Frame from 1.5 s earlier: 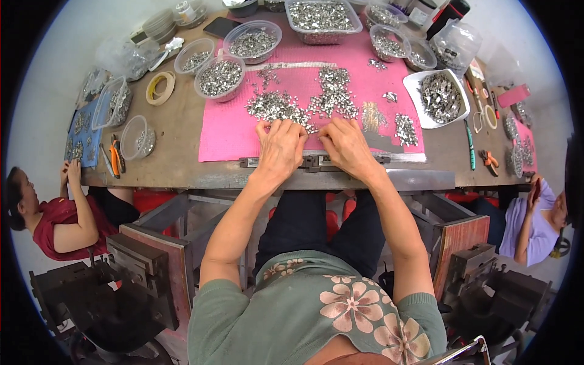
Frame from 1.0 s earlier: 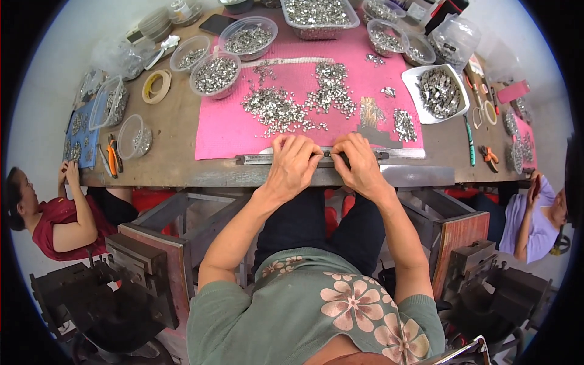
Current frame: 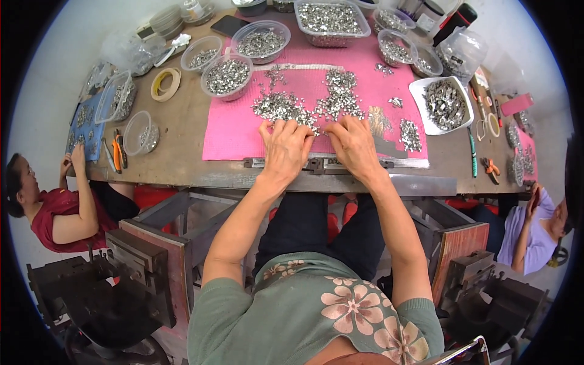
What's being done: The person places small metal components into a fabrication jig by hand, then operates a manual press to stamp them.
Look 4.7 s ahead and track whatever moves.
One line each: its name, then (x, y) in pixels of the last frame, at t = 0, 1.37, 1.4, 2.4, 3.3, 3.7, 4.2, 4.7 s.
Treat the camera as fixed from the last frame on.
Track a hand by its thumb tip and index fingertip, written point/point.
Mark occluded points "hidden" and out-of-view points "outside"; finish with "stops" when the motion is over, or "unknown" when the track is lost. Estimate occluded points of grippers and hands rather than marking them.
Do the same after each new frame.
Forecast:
left hand: (310, 137)/(309, 134) (327, 159)/(326, 157) (329, 161)/(329, 158) (311, 161)/(308, 145) (303, 140)/(303, 136) (318, 152)/(319, 150) (339, 164)/(339, 160) (335, 164)/(336, 159)
right hand: (329, 134)/(328, 130) (343, 152)/(345, 149) (344, 156)/(346, 152) (328, 144)/(324, 138) (314, 134)/(315, 130) (336, 140)/(339, 139) (352, 164)/(354, 161) (348, 151)/(346, 146)

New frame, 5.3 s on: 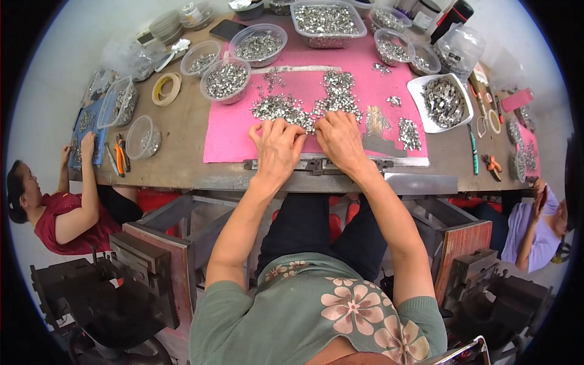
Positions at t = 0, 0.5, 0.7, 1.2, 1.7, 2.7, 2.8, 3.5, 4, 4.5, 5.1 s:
left hand: (303, 136)/(302, 133) (307, 135)/(307, 131) (307, 136)/(307, 132) (303, 139)/(301, 137) (351, 163)/(349, 160) (301, 135)/(302, 133) (300, 134)/(301, 131) (298, 135)/(296, 132) (299, 140)/(299, 136) (349, 165)/(349, 161) (347, 163)/(344, 151)
right hand: (318, 130)/(319, 127) (354, 158)/(356, 157) (356, 164)/(357, 161) (359, 165)/(358, 161) (371, 158)/(372, 154) stops

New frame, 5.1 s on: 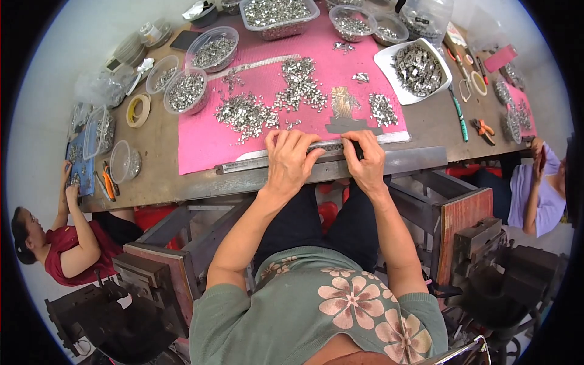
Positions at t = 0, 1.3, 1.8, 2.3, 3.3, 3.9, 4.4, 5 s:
small silver metal component: hidden hidden hidden hidden (310, 128) (309, 134) (302, 152) hidden
left hand: (320, 150)/(315, 139) (311, 150)/(309, 124) (300, 130)/(288, 101) (298, 149)/(297, 131) (303, 128)/(299, 124) (296, 155)/(292, 151) (292, 154)/(292, 150) (300, 150)/(297, 147)
right hand: (345, 142)/(347, 135) (323, 121)/(318, 102) (311, 122)/(301, 101) (336, 135)/(327, 126) (316, 129)/(317, 126) (316, 136)/(318, 132) (308, 153)/(308, 148) (313, 144)/(313, 141)

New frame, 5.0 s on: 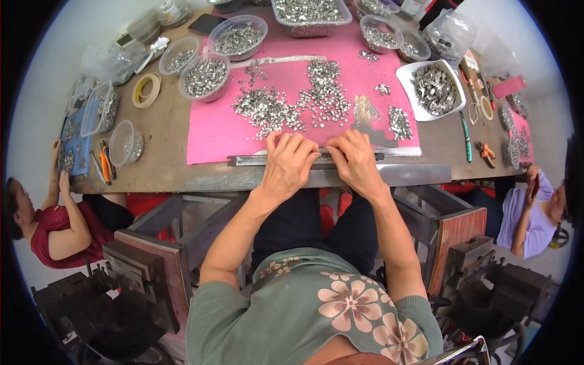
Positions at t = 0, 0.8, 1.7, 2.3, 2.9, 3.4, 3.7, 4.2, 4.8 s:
left hand: (316, 153)/(313, 150) (310, 121)/(309, 117) (323, 155)/(321, 151) (315, 125)/(316, 121) (320, 119)/(318, 115) (329, 130)/(327, 126) (336, 157)/(333, 152) (315, 128)/(314, 125) (342, 157)/(341, 151)
right hand: (329, 149)/(330, 146) (324, 127)/(326, 123) (343, 133)/(344, 130) (346, 141)/(346, 137) (347, 121)/(348, 117) (352, 128)/(353, 126) (351, 154)/(352, 151) (343, 128)/(345, 124) (355, 152)/(355, 149)

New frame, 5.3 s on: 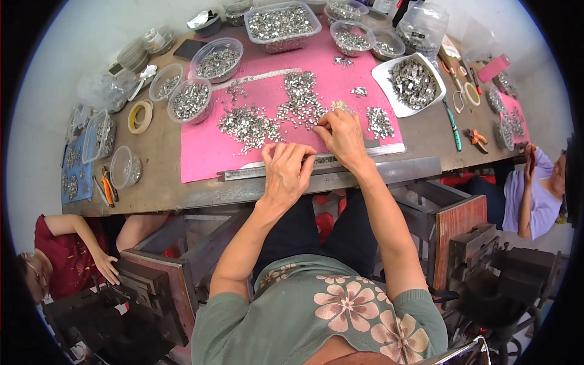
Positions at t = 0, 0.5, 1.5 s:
right hand: (319, 127)/(322, 124) (338, 155)/(340, 155) (318, 125)/(320, 122)

